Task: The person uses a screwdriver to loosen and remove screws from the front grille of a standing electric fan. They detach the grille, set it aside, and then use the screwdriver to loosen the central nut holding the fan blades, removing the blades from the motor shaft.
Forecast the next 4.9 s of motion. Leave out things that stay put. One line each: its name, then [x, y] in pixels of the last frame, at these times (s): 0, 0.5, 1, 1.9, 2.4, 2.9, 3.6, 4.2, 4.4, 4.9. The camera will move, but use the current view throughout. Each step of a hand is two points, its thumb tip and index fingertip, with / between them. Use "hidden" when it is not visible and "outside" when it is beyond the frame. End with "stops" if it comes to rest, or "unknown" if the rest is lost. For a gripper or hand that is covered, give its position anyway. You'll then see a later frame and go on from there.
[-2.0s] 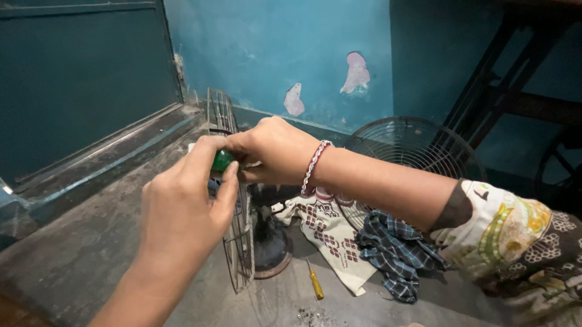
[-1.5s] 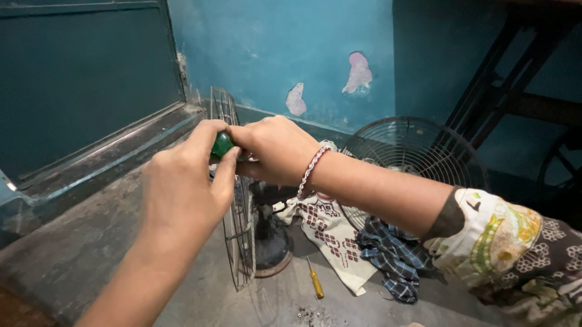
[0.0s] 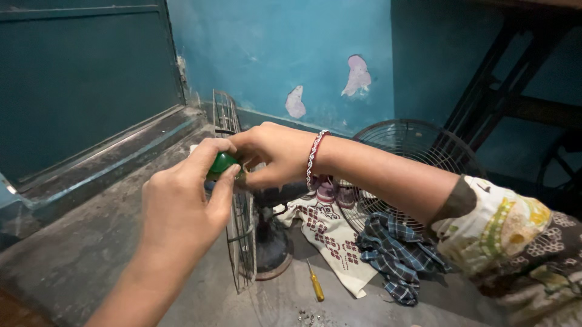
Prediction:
long green-handled screwdriver: [224, 164] [222, 175] [225, 181] [233, 186] [241, 182] [260, 158] [298, 158] [307, 157] [306, 163] [300, 167]
black electric fan with wire grille: [257, 208] [257, 208] [257, 208] [257, 208] [257, 208] [257, 208] [257, 184] stops
left hand: [236, 170]/[229, 149] [230, 181]/[224, 159] [234, 183]/[219, 172] [244, 192]/[230, 177] [241, 194]/[235, 173] [270, 166]/[261, 142] [253, 145]/[226, 125] [254, 146]/[226, 106] stops
right hand: [245, 181]/[220, 161] [237, 188]/[213, 167] [242, 197]/[218, 175] [252, 202]/[229, 185] [250, 197]/[232, 178] [261, 171]/[250, 151] [293, 173]/[287, 159] [305, 172]/[294, 153] [306, 180]/[296, 163] [299, 180]/[288, 162]

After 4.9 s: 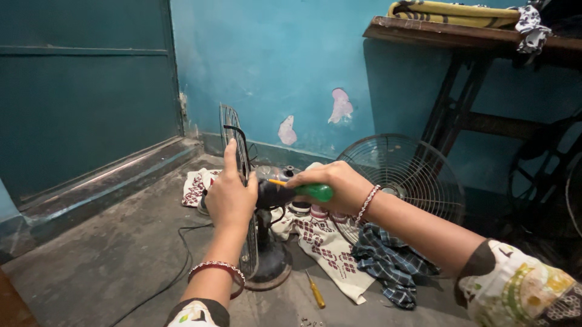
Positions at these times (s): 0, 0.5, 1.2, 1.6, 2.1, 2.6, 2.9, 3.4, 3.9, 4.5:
long green-handled screwdriver: [298, 189] [298, 190] [296, 191] [293, 190] [286, 191] [279, 179] [279, 179] hidden hidden hidden
black electric fan with wire grille: [259, 208] [258, 210] [257, 211] [257, 212] [256, 212] [266, 208] [268, 208] [269, 206] stops
left hand: [253, 174]/[231, 140] [253, 175]/[230, 140] [253, 174]/[230, 140] [254, 174]/[230, 139] [254, 173]/[242, 133] [271, 181]/[264, 179] [270, 181]/[265, 181] [267, 179]/[263, 173] [269, 176]/[263, 166] [266, 177]/[259, 170]
right hand: [298, 201]/[287, 185] [298, 202]/[290, 187] [295, 203]/[285, 188] [293, 203]/[281, 187] [286, 201]/[278, 190] [273, 191]/[270, 180] [272, 192]/[255, 168] [266, 178]/[274, 176] [271, 171]/[275, 169] [269, 171]/[274, 170]

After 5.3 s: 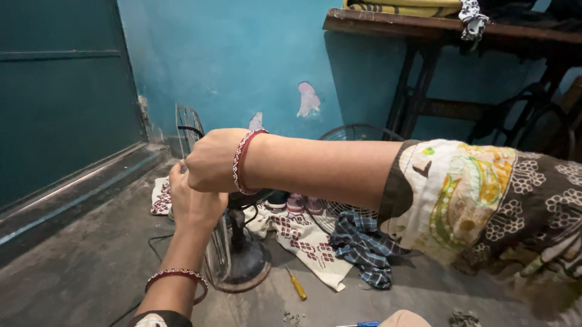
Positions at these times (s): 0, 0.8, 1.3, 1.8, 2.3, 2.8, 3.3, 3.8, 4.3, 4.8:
left hand: [223, 181]/[216, 172] [225, 178]/[217, 163] [224, 177]/[216, 162] [220, 176]/[214, 170] [222, 174]/[213, 166] [228, 171]/[209, 160] [220, 176]/[210, 159] [220, 177]/[213, 164] [219, 180]/[213, 167] [217, 176]/[213, 171]
right hand: [217, 180]/[224, 176] [204, 186]/[216, 182] [206, 184]/[212, 179] [199, 185]/[211, 178] [205, 186]/[210, 179] [195, 182]/[209, 177] [206, 176]/[212, 172] [216, 172]/[215, 170] [218, 173]/[206, 168] [201, 187]/[210, 173]

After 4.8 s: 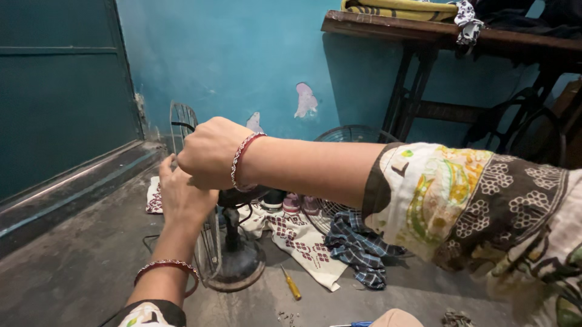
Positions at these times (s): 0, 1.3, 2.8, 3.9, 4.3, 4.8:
left hand: [214, 175]/[210, 170] [216, 178]/[207, 173] [211, 170]/[206, 156] stops
right hand: [197, 186]/[207, 172] [204, 180]/[208, 180] [195, 173]/[202, 172] [195, 172]/[200, 168] [200, 174]/[199, 167] [197, 177]/[195, 168]

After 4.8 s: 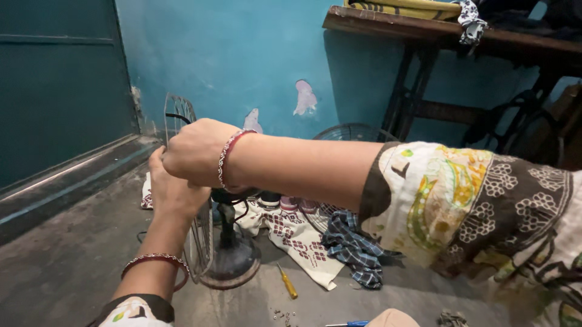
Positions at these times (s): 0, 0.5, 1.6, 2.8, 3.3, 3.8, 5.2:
long green-handled screwdriver: hidden hidden [258, 181] [297, 274] [290, 300] hidden [295, 288]
small yellow screwdriver: [286, 282] [286, 282] [286, 282] [286, 282] [280, 298] [291, 262] [225, 202]
black electric fan with wire grille: [221, 203] [221, 203] [210, 204] [185, 249] [185, 249] [185, 249] [228, 215]
left hand: [207, 167]/[204, 155] [210, 168]/[204, 160] [248, 189]/[245, 175] [281, 304]/[270, 305] [266, 311]/[255, 308] [277, 275]/[276, 275] [211, 165]/[200, 167]
right hand: [196, 173]/[194, 164] [195, 174]/[200, 171] [277, 166]/[290, 166] [302, 276]/[308, 277] [303, 305]/[302, 299] [288, 285]/[280, 263] [235, 203]/[234, 196]

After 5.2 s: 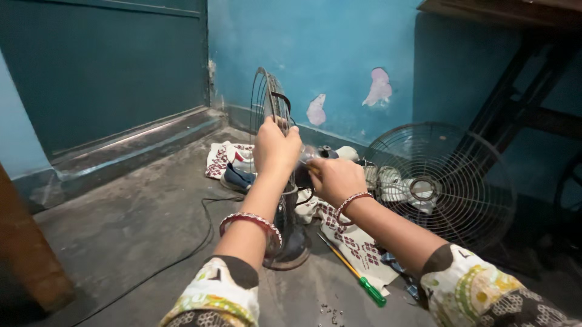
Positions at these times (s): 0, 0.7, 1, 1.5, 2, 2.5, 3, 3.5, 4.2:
left hand: [295, 129]/[283, 129] [293, 129]/[281, 128] [295, 121]/[283, 127] [283, 110]/[283, 124] stops
right hand: [310, 173]/[309, 166] [309, 172]/[309, 168] [308, 163]/[313, 163] [299, 148]/[302, 147] [308, 155]/[313, 154] [302, 155]/[317, 145] [307, 156]/[305, 150] [308, 143]/[311, 137] [316, 154]/[314, 147]

